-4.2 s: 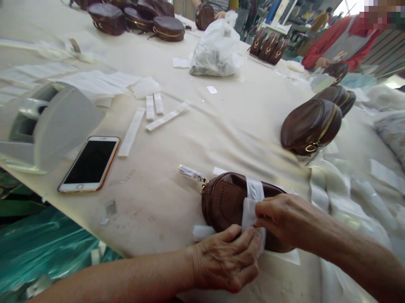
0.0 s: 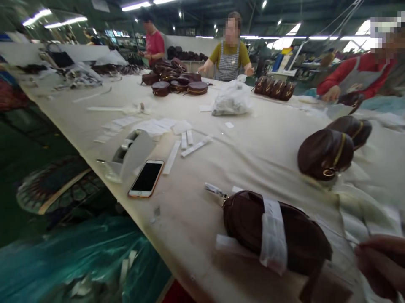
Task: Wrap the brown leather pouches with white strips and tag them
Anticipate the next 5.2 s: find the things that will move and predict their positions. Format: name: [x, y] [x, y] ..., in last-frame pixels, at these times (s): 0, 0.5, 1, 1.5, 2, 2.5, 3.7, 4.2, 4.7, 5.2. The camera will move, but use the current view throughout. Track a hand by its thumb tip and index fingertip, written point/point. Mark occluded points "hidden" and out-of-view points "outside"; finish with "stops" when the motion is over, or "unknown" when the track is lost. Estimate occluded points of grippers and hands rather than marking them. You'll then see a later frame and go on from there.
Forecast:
brown leather pouch: [277, 232] [277, 232] [277, 232] [269, 230] [270, 231] [271, 231] [271, 234] [267, 230] stops
paper hang tag with string: hidden [272, 225] [239, 198] [241, 203] [247, 203] [250, 203] [255, 210] hidden hidden hidden

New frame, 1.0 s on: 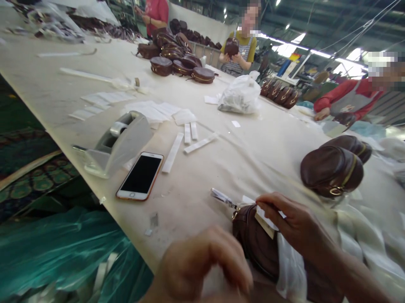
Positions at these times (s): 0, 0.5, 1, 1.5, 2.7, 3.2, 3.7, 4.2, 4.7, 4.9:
brown leather pouch: [282, 252] [276, 247] stops
paper hang tag with string: [266, 221] [263, 224] [266, 222] [269, 221] [274, 231] hidden hidden hidden hidden hidden
left hand: [226, 251]/[222, 241] [227, 217]/[234, 215] [226, 216]/[233, 203] [227, 215]/[233, 216] [223, 215]/[226, 218] [213, 205]/[214, 209] [213, 205]/[213, 207] [213, 204]/[214, 207] [223, 211]/[227, 196] [225, 209]/[228, 210]
right hand: [261, 206]/[255, 208] [247, 197]/[245, 203] [247, 198]/[250, 206] [242, 198]/[245, 208] [235, 206]/[235, 214] [231, 211]/[230, 217] [231, 211]/[232, 218] [231, 211]/[231, 216] stops

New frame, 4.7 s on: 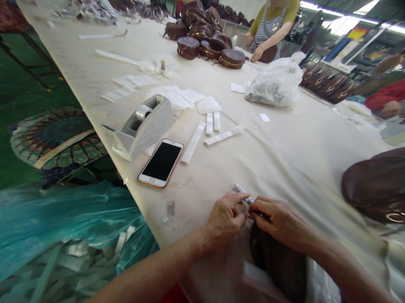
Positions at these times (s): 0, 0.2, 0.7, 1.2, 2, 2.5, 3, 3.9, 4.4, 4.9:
brown leather pouch: [299, 266] [299, 266] [300, 267] [300, 267] [300, 268] [301, 268] [302, 270] [303, 268] [303, 266] [309, 271]
paper hang tag with string: hidden hidden hidden hidden hidden hidden [277, 221] [268, 215] [253, 209] [257, 211]
left hand: [242, 214]/[249, 198] [245, 212]/[249, 214] [242, 214]/[245, 216] [241, 215]/[243, 218] [241, 215]/[245, 218] [250, 219]/[245, 217] [254, 212]/[244, 206] [249, 206]/[240, 203] stops
right hand: [254, 215]/[250, 220] [254, 215]/[248, 218] [255, 215]/[249, 218] [256, 215]/[249, 219] [255, 215]/[248, 218] [257, 216]/[253, 220] [287, 229]/[279, 218] [276, 223]/[270, 214] [262, 206]/[243, 204] [272, 199]/[270, 208]

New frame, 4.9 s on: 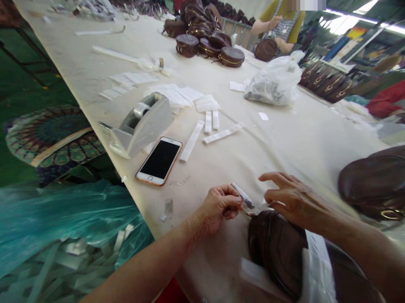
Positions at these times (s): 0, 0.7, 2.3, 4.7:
paper hang tag with string: [254, 209] [264, 209] [248, 205] hidden
left hand: [245, 202]/[237, 200] [242, 192]/[240, 186] [248, 206]/[245, 194] unknown
right hand: [270, 196]/[268, 205] [269, 209]/[260, 206] [263, 204]/[254, 194] unknown

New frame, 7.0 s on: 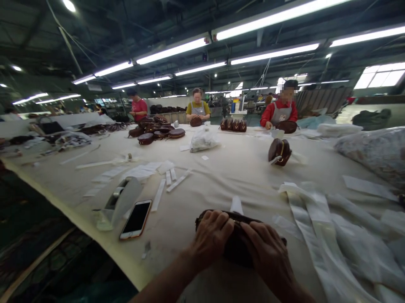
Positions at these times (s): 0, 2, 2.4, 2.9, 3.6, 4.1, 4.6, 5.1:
brown leather pouch: [239, 238] [227, 220] [224, 217] [224, 216] [225, 214] [232, 214] stops
narrow white strip: [179, 181] [179, 181] [179, 181] [180, 181] [216, 174] [238, 209] [235, 210] [238, 211]
right hand: [246, 234]/[240, 224] [238, 219]/[231, 208] unknown

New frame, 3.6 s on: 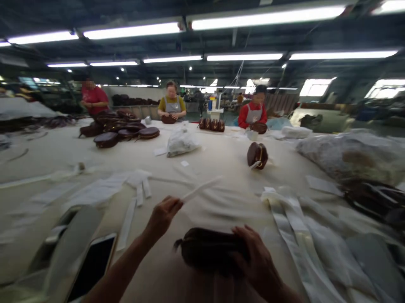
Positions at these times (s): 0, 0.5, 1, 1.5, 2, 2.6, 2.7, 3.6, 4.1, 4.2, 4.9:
brown leather pouch: [216, 250] [225, 252] [225, 250] [224, 250] [223, 251] [228, 250] [228, 249] [232, 248] [234, 248] [235, 249] [231, 251]
narrow white strip: [199, 190] [229, 235] [225, 236] [228, 234] [224, 237] hidden hidden [220, 233] [224, 235] [226, 235] [229, 235]
left hand: [181, 206]/[182, 210] [201, 234]/[211, 229] [203, 235]/[210, 235] [225, 248]/[225, 223] [223, 245]/[223, 225] [225, 239]/[226, 229] [227, 238]/[227, 229] [222, 239]/[230, 225] [228, 241]/[229, 226] stops
right hand: [235, 250]/[236, 231] [240, 246]/[249, 226] [242, 247]/[237, 232] [240, 245]/[235, 226] [231, 240]/[223, 227] [232, 239]/[226, 228] [231, 240]/[226, 227] outside [300, 220]/[309, 232] [294, 217]/[304, 226] [286, 203]/[280, 204]

